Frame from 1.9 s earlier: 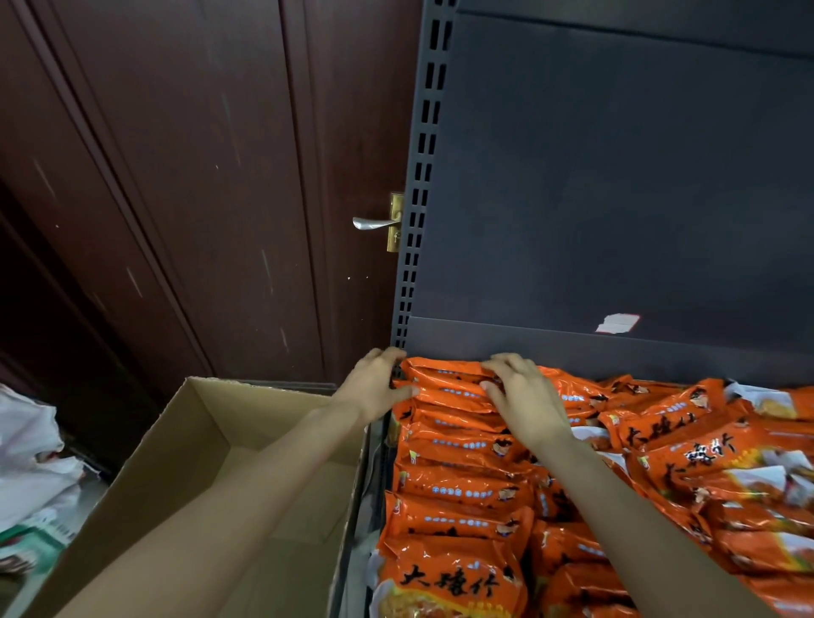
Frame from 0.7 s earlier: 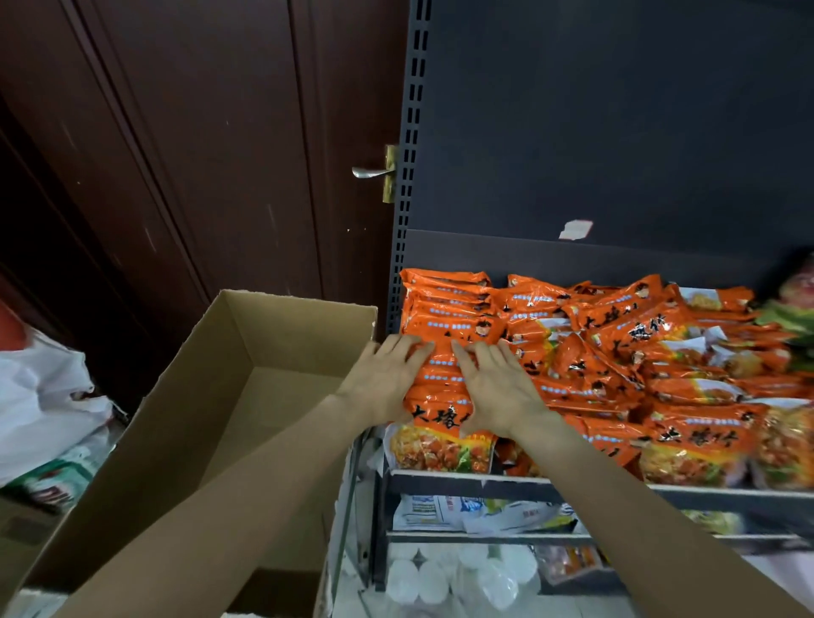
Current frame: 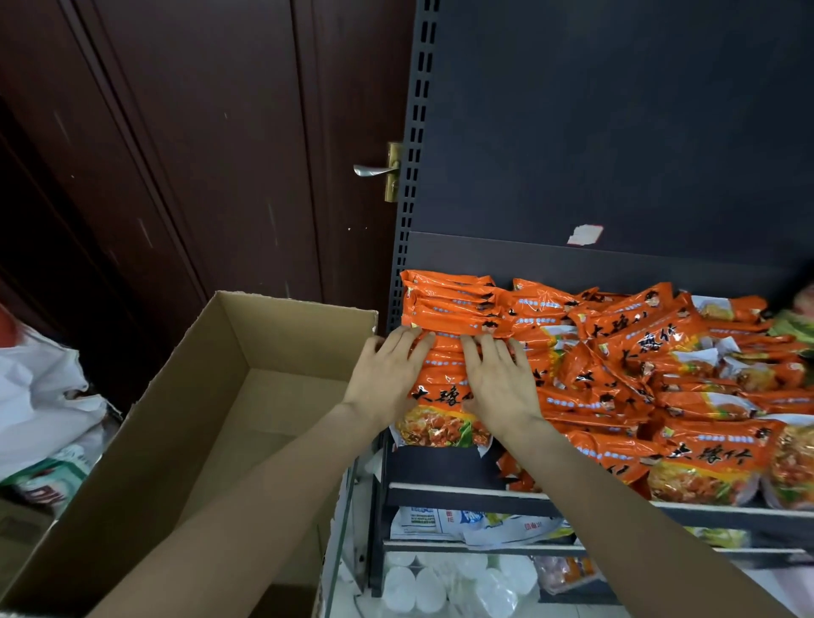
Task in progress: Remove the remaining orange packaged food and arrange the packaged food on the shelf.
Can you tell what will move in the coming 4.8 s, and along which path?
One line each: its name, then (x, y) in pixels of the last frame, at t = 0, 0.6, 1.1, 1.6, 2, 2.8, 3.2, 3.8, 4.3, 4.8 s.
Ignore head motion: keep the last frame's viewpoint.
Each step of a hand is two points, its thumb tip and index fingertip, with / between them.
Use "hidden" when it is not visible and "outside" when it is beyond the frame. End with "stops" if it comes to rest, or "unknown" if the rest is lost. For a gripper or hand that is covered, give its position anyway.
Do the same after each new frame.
row of orange noodle packets: (444, 376) (443, 371) (450, 359) (458, 361) (467, 338) stops
orange noodle packet: (544, 297) (544, 297) (544, 297) (544, 297) (544, 297) (554, 297) (552, 296) (555, 291) stops
left hand: (423, 391)/(431, 321) (421, 397)/(422, 311) (436, 308)/(412, 269) (445, 294)/(441, 269) (524, 274)/(524, 262) (523, 297)/(526, 276) (515, 293)/(517, 277) (519, 303)/(526, 303) (526, 298)/(526, 281) (517, 310)/(523, 301)
right hand: (460, 397)/(464, 329) (463, 404)/(469, 313) (468, 326)/(502, 280) (493, 312)/(506, 283) (587, 296)/(582, 274) (588, 310)/(576, 283) (599, 297)/(576, 275) (589, 286)/(575, 282) (578, 289)/(566, 277) (586, 308)/(572, 297)

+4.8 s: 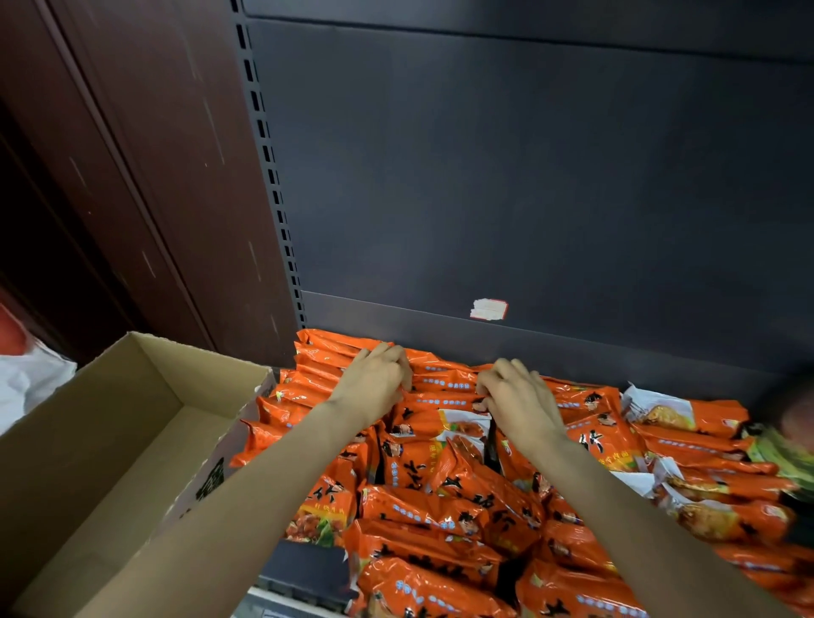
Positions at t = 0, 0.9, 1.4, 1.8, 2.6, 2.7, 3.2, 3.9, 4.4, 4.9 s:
orange noodle packet: (441, 424) (419, 431) (425, 447) (426, 444) (433, 443) (444, 437) (449, 441) (451, 443) (436, 436) (436, 436)
left hand: (403, 388)/(415, 377) (391, 431)/(398, 393) (405, 410)/(403, 413) (419, 427)/(417, 389) (453, 418)/(448, 405) (446, 433)/(450, 396) (442, 426)/(457, 391) (432, 440)/(444, 411) (401, 433)/(407, 429) (421, 546)/(421, 464)
right hand: (487, 394)/(476, 378) (444, 420)/(444, 420) (449, 439)/(442, 414) (466, 422)/(462, 420) (479, 433)/(479, 414) (485, 435)/(493, 436) (467, 425)/(474, 404) (472, 453)/(469, 417) (478, 493)/(470, 444) (447, 513)/(451, 464)

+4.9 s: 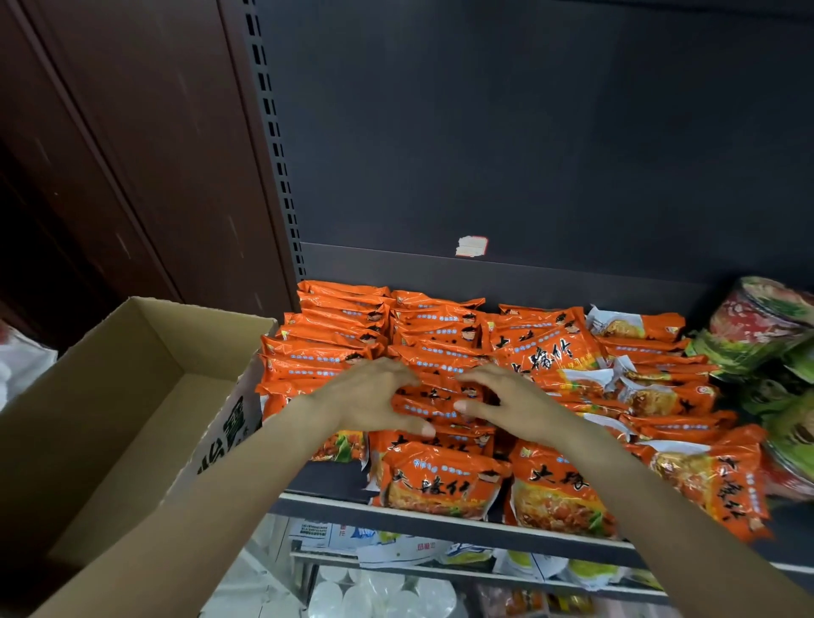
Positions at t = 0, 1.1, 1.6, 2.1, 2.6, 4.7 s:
orange noodle packet: (440, 480) (414, 453) (406, 454) (423, 451) (405, 456) (427, 463)
left hand: (433, 428)/(425, 375) (396, 453)/(404, 370) (354, 437)/(364, 358) (303, 402)/(353, 352) (376, 427)/(392, 363) (516, 337)/(519, 313)
right hand: (451, 404)/(450, 373) (437, 462)/(447, 381) (412, 458)/(418, 370) (429, 450)/(410, 375) (420, 472)/(418, 372) (581, 343)/(577, 333)

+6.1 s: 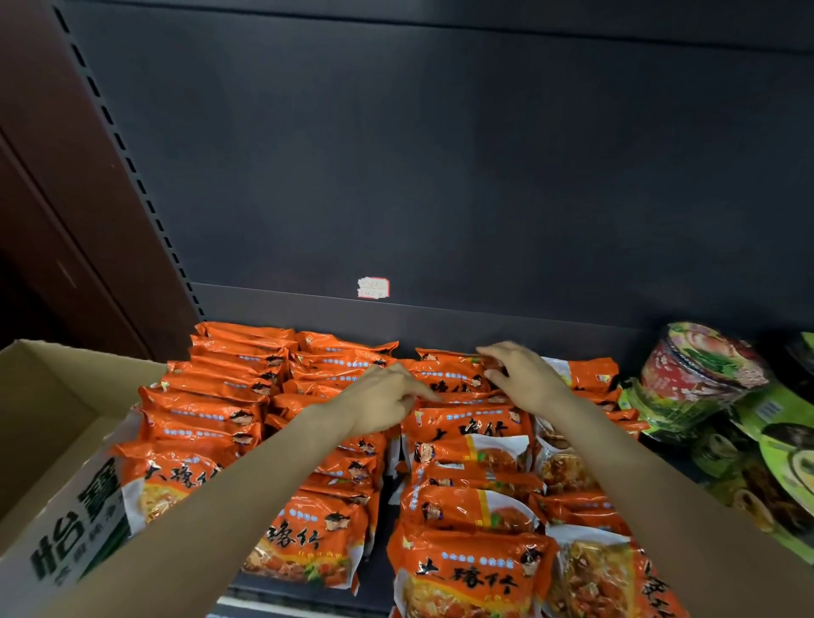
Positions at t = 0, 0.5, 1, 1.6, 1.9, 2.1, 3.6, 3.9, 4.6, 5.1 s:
orange noodle packet: (471, 451) (471, 451) (471, 451) (471, 451) (471, 451) (471, 451) (471, 451) (471, 451) (456, 443) (449, 438)
right hand: (484, 369)/(476, 345) (485, 360)/(478, 355) (473, 351)/(472, 350) (479, 337)/(478, 334) (485, 345)/(482, 318) (480, 355)/(471, 342) (478, 414)/(468, 371) (487, 415)/(474, 394) (503, 444)/(503, 442) (471, 493)/(470, 461)

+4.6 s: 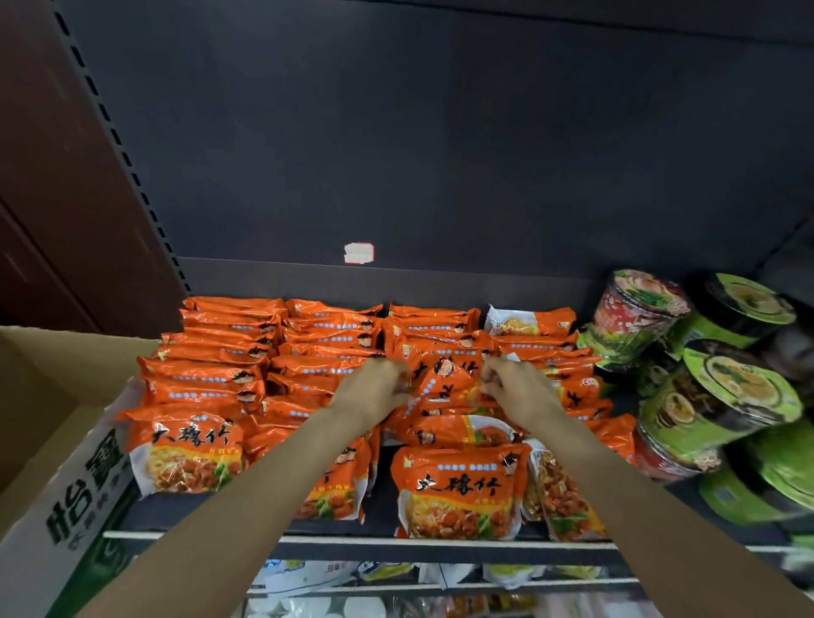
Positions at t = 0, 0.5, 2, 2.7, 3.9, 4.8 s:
orange noodle packet: (443, 385) (437, 381) (448, 374) (448, 374) (448, 374) (441, 367)
orange noodle packet: (458, 429) (452, 429) (435, 426) (430, 429) (455, 430) (440, 408)
orange noodle packet: (459, 491) (459, 491) (459, 491) (459, 491) (460, 490) (436, 471)
left hand: (409, 397)/(410, 369) (399, 364)/(413, 364) (424, 422)/(417, 379) (449, 416)/(456, 380) (438, 487)/(442, 395) (423, 476)/(426, 365)
right hand: (484, 381)/(483, 380) (459, 421)/(457, 397) (463, 425)/(466, 386) (460, 425)/(470, 350) (477, 501)/(480, 401) (453, 481)/(462, 375)

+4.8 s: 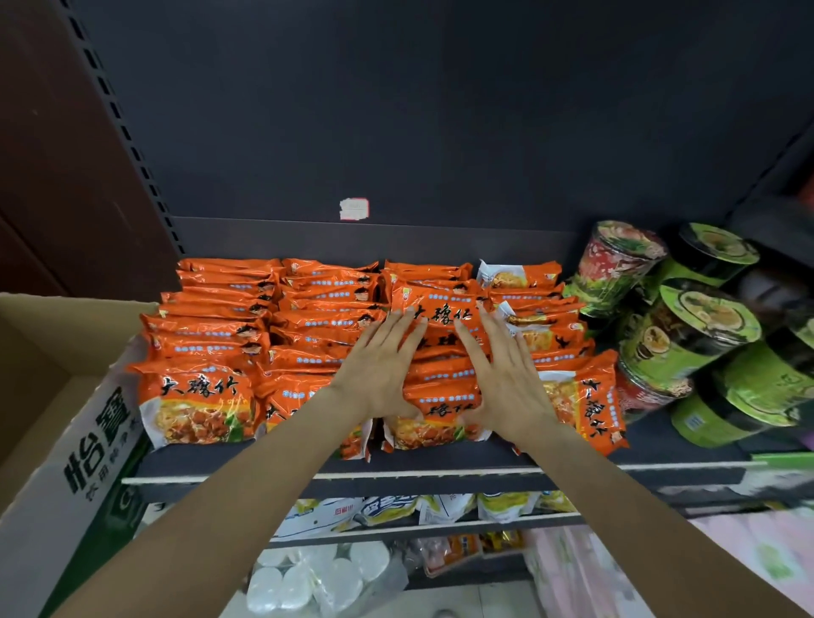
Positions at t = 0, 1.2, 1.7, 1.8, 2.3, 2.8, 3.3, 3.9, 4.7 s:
left hand: (426, 412)/(425, 311) (414, 307)/(419, 288) (411, 283)/(412, 282) (408, 289)/(408, 281) (409, 305)/(412, 272) (413, 312)/(412, 275) (410, 305)/(412, 273) (409, 290)/(417, 263) (416, 387)/(423, 313)
right hand: (453, 416)/(459, 317) (453, 303)/(446, 280) (462, 294)/(455, 269) (461, 292)/(454, 265) (448, 273)/(453, 262) (451, 272)/(447, 269) (455, 270)/(455, 280) (449, 277)/(442, 260) (432, 360)/(448, 305)

